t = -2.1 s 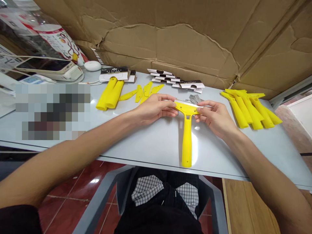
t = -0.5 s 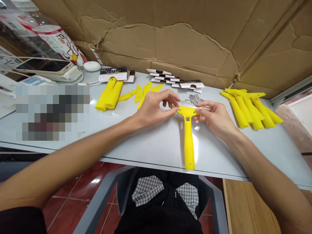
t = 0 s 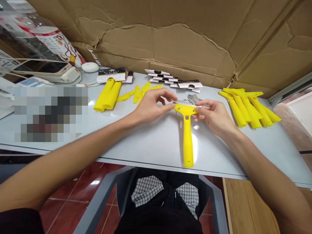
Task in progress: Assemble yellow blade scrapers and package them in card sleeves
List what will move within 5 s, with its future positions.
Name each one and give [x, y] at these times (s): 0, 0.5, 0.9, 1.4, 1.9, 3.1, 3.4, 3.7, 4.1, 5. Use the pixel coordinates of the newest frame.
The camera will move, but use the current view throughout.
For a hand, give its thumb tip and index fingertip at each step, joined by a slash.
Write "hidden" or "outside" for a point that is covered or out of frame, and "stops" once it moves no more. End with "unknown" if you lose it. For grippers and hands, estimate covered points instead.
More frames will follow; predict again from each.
yellow blade scraper: [188, 129] [187, 130] [186, 132] [186, 129] [184, 127] [172, 120] [170, 120] [168, 119] [167, 116] [168, 118]
left hand: [175, 104]/[176, 101] [177, 110]/[176, 105] [178, 109]/[176, 103] [176, 106]/[176, 99] [179, 106]/[180, 111] [176, 121]/[182, 102] [174, 120]/[182, 100] [176, 119]/[183, 104] [173, 115]/[180, 99] [176, 122]/[181, 105]
right hand: [193, 109]/[196, 105] [191, 109]/[194, 105] [191, 110]/[194, 106] [192, 109]/[196, 105] [193, 109]/[196, 104] [192, 109]/[199, 107] [189, 111]/[196, 109] [188, 110]/[194, 110] [197, 99]/[195, 105] [187, 114]/[188, 112]

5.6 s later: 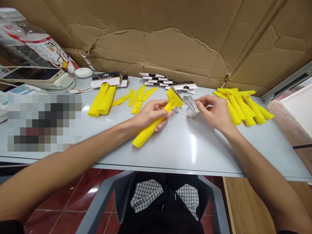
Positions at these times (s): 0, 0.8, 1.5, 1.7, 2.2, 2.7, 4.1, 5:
small screwdriver with clear handle and red collar: [207, 113] [207, 113] hidden hidden hidden hidden [203, 108] [195, 109]
small metal screw: hidden hidden [186, 111] [184, 111] [184, 112] [181, 106] [178, 102] [175, 103]
left hand: [174, 114]/[175, 114] [172, 116]/[168, 117] [173, 118]/[170, 119] [174, 119]/[170, 120] [174, 120]/[169, 122] [172, 112]/[167, 115] [169, 110]/[165, 115] [169, 109]/[166, 113]
right hand: [197, 102]/[195, 105] [193, 111]/[186, 111] [189, 110]/[189, 112] [187, 112]/[186, 113] [187, 112]/[184, 114] [192, 111]/[185, 109] [199, 107]/[197, 101] [195, 112]/[189, 109]

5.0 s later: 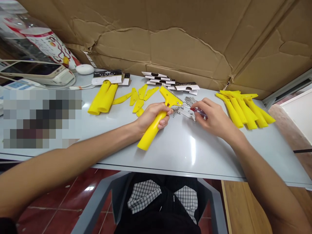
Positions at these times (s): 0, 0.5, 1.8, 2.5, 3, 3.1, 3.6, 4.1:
left hand: [171, 109]/[168, 113] [175, 114]/[172, 115] stops
right hand: [197, 114]/[191, 110] [198, 112]/[192, 110] [199, 109]/[196, 112] [198, 111]/[194, 109] [199, 111]/[194, 111] [199, 110]/[196, 108] [197, 111]/[195, 113] [199, 114]/[199, 110]

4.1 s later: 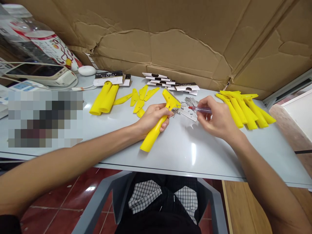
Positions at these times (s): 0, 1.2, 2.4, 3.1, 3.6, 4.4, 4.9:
small screwdriver with clear handle and red collar: [196, 109] [199, 108] [204, 115] [201, 111] stops
right hand: [199, 114]/[198, 110] [202, 104]/[202, 109] [200, 116]/[194, 114] [200, 113]/[200, 114] [200, 113]/[203, 112] [201, 108]/[205, 110] [203, 113]/[203, 107]

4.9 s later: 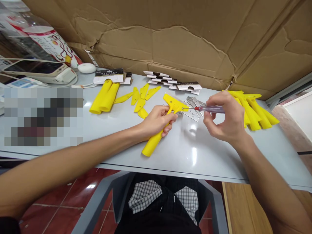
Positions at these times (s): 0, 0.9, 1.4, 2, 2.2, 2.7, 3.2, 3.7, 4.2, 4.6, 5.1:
right hand: [207, 114]/[207, 107] [202, 112]/[205, 112] [203, 109]/[208, 112] [203, 109]/[207, 112] [205, 113]/[207, 109] [205, 114]/[204, 112] [211, 107]/[207, 108] [205, 117]/[198, 115] [205, 117]/[202, 107] [204, 115]/[201, 106] [207, 109]/[204, 106]

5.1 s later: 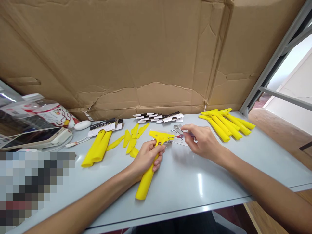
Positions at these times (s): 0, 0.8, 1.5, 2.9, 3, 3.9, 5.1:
right hand: [186, 134]/[182, 132] [183, 139]/[182, 140] [184, 137]/[183, 139] [184, 138]/[184, 134] [185, 139]/[182, 138] stops

